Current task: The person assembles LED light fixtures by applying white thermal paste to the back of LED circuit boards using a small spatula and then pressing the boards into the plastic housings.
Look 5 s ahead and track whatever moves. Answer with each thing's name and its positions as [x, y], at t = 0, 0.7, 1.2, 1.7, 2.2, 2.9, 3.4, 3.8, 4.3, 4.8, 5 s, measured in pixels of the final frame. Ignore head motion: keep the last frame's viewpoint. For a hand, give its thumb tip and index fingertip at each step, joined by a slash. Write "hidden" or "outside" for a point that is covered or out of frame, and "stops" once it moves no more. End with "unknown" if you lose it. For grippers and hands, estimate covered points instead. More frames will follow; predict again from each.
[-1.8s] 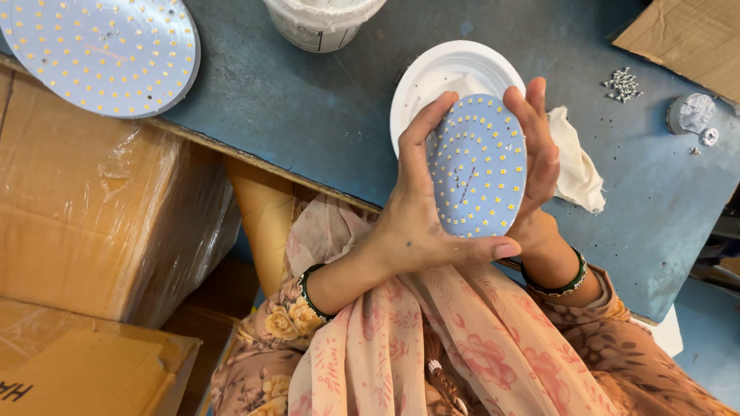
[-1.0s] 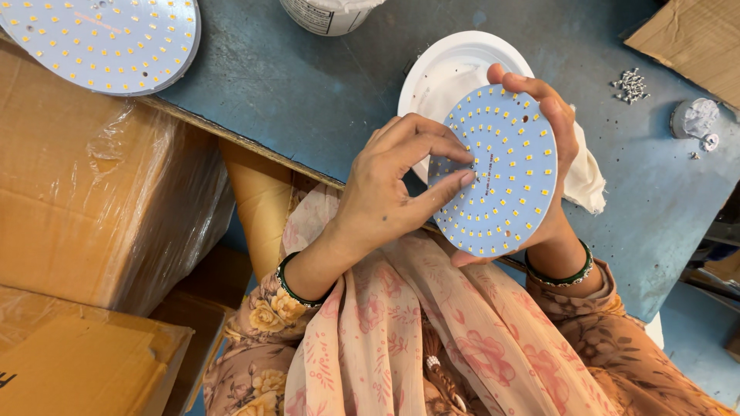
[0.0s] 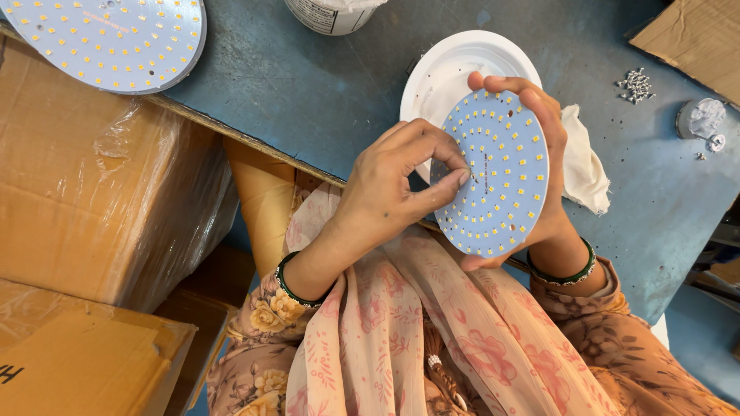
round LED circuit board: [490, 172] [580, 158] [564, 156] [467, 193] [439, 202] [309, 140] [319, 138] [321, 146] [335, 143] [354, 148] [354, 149]
flat metal spatula: hidden hidden hidden [525, 187] [525, 187] [525, 187] [530, 172] [544, 155] [596, 136] outside outside
left hand: [461, 178]/[455, 166] [252, 121]/[249, 119] [52, 156]/outside [457, 266]/[419, 108] [446, 263]/[425, 113] [217, 167]/[283, 61] [234, 174]/[281, 63] [235, 180]/[285, 58] [254, 178]/[301, 55] [283, 176]/[324, 61] [282, 178]/[324, 62]
right hand: [464, 275]/[532, 95] [549, 263]/[656, 68] [526, 267]/[627, 61] [426, 283]/[501, 133] [408, 287]/[479, 156] [513, 248]/[551, 186] [543, 188]/[537, 180] [557, 167]/[551, 158] [609, 148]/[607, 142] outside outside

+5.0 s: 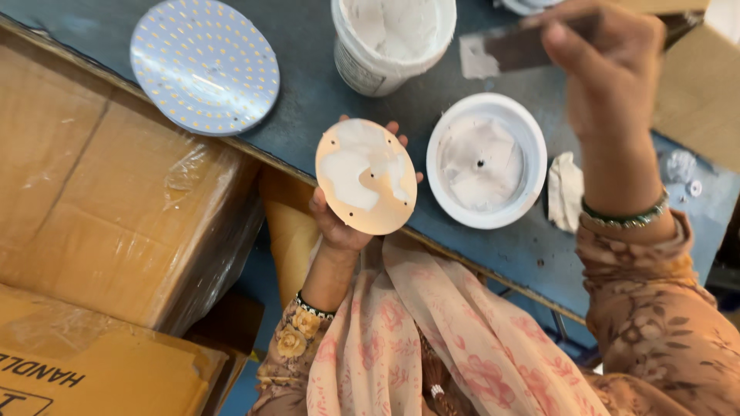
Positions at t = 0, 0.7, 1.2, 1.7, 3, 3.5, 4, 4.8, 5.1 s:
round LED circuit board: [367, 176] [326, 182] [312, 180] [317, 185] [345, 177] [355, 171] [363, 171] [350, 155] [351, 147]
flat metal spatula: [515, 49] [484, 210] [484, 210] [484, 210] [497, 195] [459, 4] [366, 22] outside outside
white cloth rag: [564, 193] [564, 193] [555, 204] [577, 205] stops
left hand: [315, 192]/[346, 117] [264, 199]/[308, 125] [253, 199]/[301, 126] [265, 201]/[302, 126] [290, 194]/[343, 124] [301, 186]/[350, 120] [316, 186]/[360, 119] [277, 162]/[352, 102] [272, 158]/[353, 96]
right hand: [553, 45]/[551, 31] [668, 211]/[602, 171] [525, 207]/[523, 202] [626, 191]/[602, 172] [516, 205]/[505, 198] [490, 19]/[488, 8] [395, 28]/[369, 16] outside outside

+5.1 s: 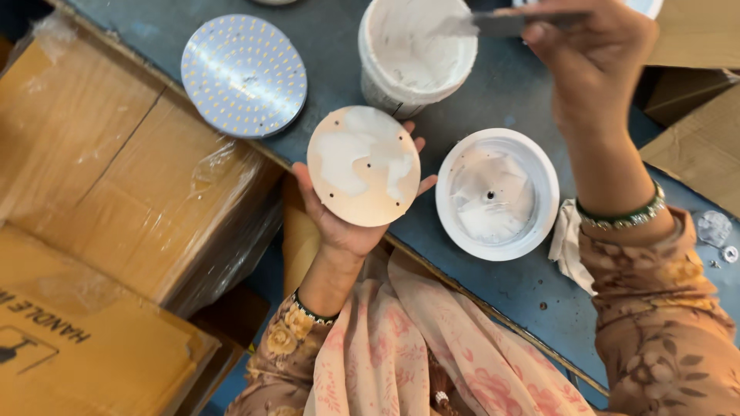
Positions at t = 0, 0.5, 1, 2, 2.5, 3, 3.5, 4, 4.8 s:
round LED circuit board: [364, 165] [368, 175] [367, 192] [386, 214] [411, 215] [388, 207] [386, 215] [376, 212] [369, 205]
flat metal spatula: [509, 23] [414, 188] [398, 239] [428, 258] [431, 233] [421, 277] [425, 257] [439, 255] [424, 286]
left hand: [289, 167]/[374, 118] [298, 185]/[371, 125] [311, 224]/[352, 136] [349, 261]/[364, 145] [378, 266]/[394, 140] [348, 249]/[363, 147] [331, 249]/[370, 158] [321, 254]/[349, 151] [325, 243]/[343, 153]
right hand: [523, 32]/[530, 18] [446, 199]/[445, 195] [427, 272]/[408, 258] [450, 266]/[451, 262] [452, 247]/[458, 240] [452, 290]/[444, 289] [449, 277]/[445, 269] [470, 276]/[468, 272] [459, 298]/[451, 295]

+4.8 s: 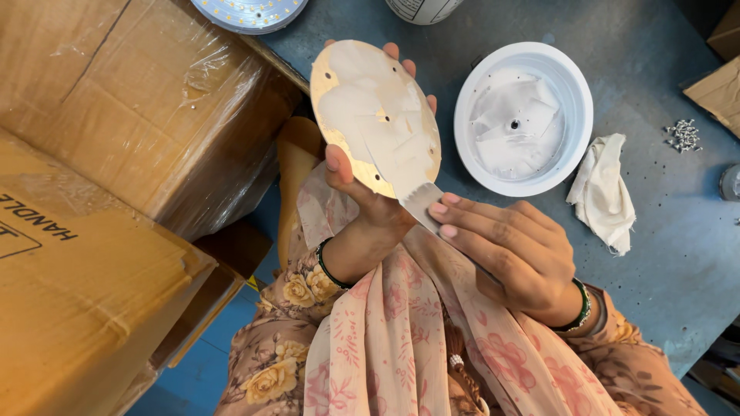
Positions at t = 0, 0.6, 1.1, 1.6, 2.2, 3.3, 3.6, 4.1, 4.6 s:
round LED circuit board: [376, 119] [375, 119] [397, 141] [408, 146] [359, 147] [417, 126] [411, 127] [411, 127] [418, 130]
flat metal spatula: [428, 208] [502, 170] [436, 132] [423, 147] [454, 151] [462, 176] [474, 189] [456, 175] [458, 151]
left hand: [324, 152]/[351, 58] [308, 158]/[347, 49] [361, 193]/[371, 49] [371, 219]/[385, 67] [322, 154]/[382, 55] [332, 63]/[451, 47] [321, 63]/[434, 43] [329, 80]/[433, 57] [335, 81]/[442, 59]
right hand: [464, 224]/[456, 218] [512, 192]/[519, 188] [467, 153]/[461, 143] [468, 168]/[465, 164] [474, 192]/[464, 161] [486, 207]/[473, 199] [491, 220]/[490, 215] [483, 207]/[479, 197] [483, 183]/[481, 176]

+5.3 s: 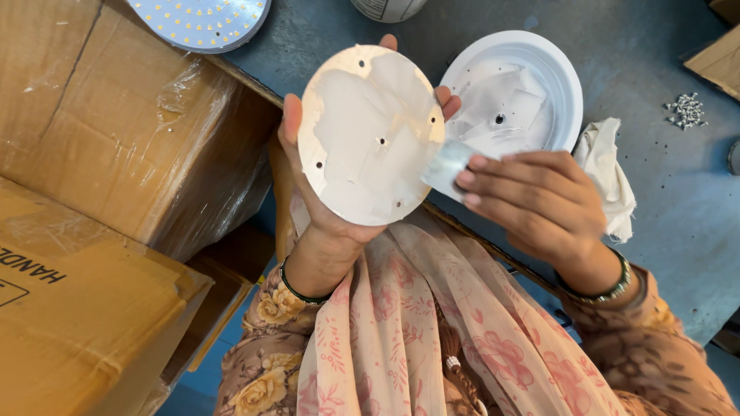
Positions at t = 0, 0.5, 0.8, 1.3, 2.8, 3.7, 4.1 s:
round LED circuit board: [371, 135] [360, 132] [366, 141] [364, 144] [365, 108] [479, 124] [479, 124]
flat metal spatula: [451, 170] [449, 188] [422, 181] [431, 172] hidden [636, 131] [586, 128]
white round housing coated with paste: [509, 110] [509, 110] [509, 110] [509, 110] [509, 110] [509, 110] [493, 121]
left hand: [280, 98]/[389, 57] [260, 90]/[369, 53] [277, 103]/[384, 63] [270, 109]/[380, 69] [314, 120]/[380, 24] [416, 130]/[386, 79] [422, 123]/[411, 91]
right hand: [474, 195]/[470, 192] [466, 215]/[460, 208] [453, 213]/[446, 206] [457, 207]/[448, 197] [577, 155]/[581, 158] [656, 147]/[654, 141] [611, 132]/[607, 119]

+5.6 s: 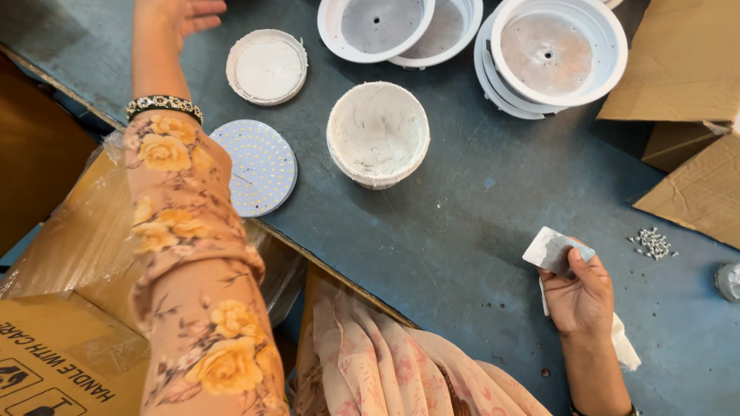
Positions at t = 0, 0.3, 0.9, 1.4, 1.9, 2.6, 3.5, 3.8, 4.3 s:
flat metal spatula: [557, 252] [552, 250] [575, 242] [653, 275] [611, 269] [446, 154] [410, 146] [400, 148] [377, 171]
white round housing with bare metal base: [376, 17] [376, 17] [438, 146] [495, 263] [490, 270] stops
white tub of thermal paste: [378, 134] [378, 134] [378, 134] [378, 134] [373, 147] [405, 202] [402, 204] [401, 206] [398, 209]
right hand: [577, 252]/[567, 240] [574, 251]/[563, 239] [598, 253]/[593, 244] [676, 280]/[669, 279] [638, 273]/[627, 267] [453, 151]/[472, 151] [420, 141]/[417, 138] [406, 143]/[406, 142] [382, 165]/[378, 164]

